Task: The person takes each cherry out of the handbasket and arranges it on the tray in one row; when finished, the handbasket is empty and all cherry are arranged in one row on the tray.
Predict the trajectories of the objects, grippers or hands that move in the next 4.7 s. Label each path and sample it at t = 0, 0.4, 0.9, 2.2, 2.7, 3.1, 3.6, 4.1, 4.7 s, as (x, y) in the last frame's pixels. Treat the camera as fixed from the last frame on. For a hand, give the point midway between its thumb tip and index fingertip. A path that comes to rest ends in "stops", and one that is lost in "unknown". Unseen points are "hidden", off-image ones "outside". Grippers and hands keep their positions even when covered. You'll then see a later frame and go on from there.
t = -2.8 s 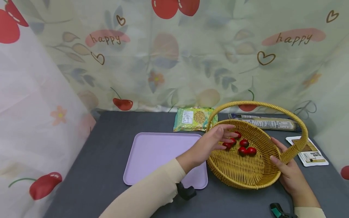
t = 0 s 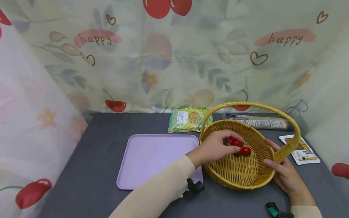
red cherry: (238, 144) (221, 142) (199, 147) (195, 161) stops
left hand: (239, 144) (224, 142) (202, 146) (197, 159) (196, 156) (191, 142) (207, 138) (232, 130) (245, 130)

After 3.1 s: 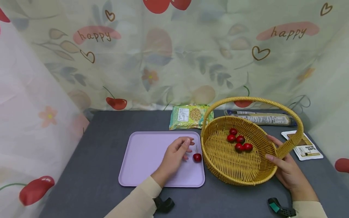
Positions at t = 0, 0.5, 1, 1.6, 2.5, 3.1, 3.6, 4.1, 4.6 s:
red cherry: (239, 147) (239, 147) (239, 147) (239, 147) (241, 152) (245, 145) (236, 147) (208, 149) (184, 150)
left hand: (192, 139) (209, 135) (234, 127) (247, 127) (241, 154) (247, 145) (239, 147) (213, 149) (188, 149)

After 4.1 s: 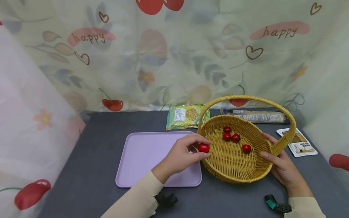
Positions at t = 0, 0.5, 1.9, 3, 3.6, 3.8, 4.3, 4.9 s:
red cherry: (203, 148) (181, 149) (186, 157) stops
left hand: (209, 148) (185, 149) (188, 156) (182, 135) (222, 130) (235, 128) (250, 127) (247, 150)

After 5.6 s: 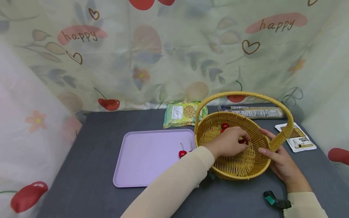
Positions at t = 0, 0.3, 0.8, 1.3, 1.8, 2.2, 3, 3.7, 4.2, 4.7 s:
red cherry: (243, 142) (242, 136) (240, 125) (231, 137) (195, 143) (175, 147) (174, 155) stops
left hand: (246, 143) (246, 131) (242, 124) (232, 137) (198, 142) (178, 146) (177, 153) (174, 143) (184, 133) (219, 119)

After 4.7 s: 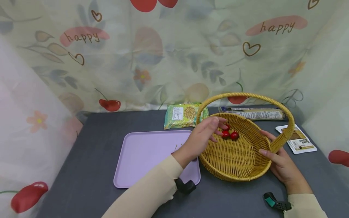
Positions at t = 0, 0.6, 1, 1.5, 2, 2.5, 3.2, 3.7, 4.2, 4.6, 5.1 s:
red cherry: (225, 134) (227, 137) (229, 138) (231, 140) (232, 135) (220, 138) (178, 143) (165, 154) stops
left hand: (220, 120) (234, 119) (235, 137) (231, 142) (236, 136) (224, 138) (181, 142) (169, 153) (169, 155) (169, 153) (169, 141)

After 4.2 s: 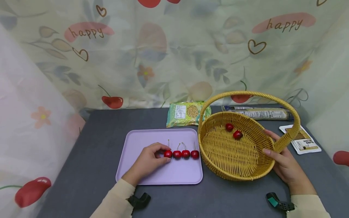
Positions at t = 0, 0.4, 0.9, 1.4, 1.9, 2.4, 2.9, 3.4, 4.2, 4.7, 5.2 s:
red cherry: (238, 135) (238, 135) (238, 135) (238, 135) (238, 135) (238, 135) (237, 145) (238, 140) (230, 130) (208, 140) (173, 142)
left hand: (171, 153) (171, 151) (171, 139) (200, 128) (228, 112) (241, 130) (238, 146) (240, 142) (231, 131) (210, 140) (176, 141)

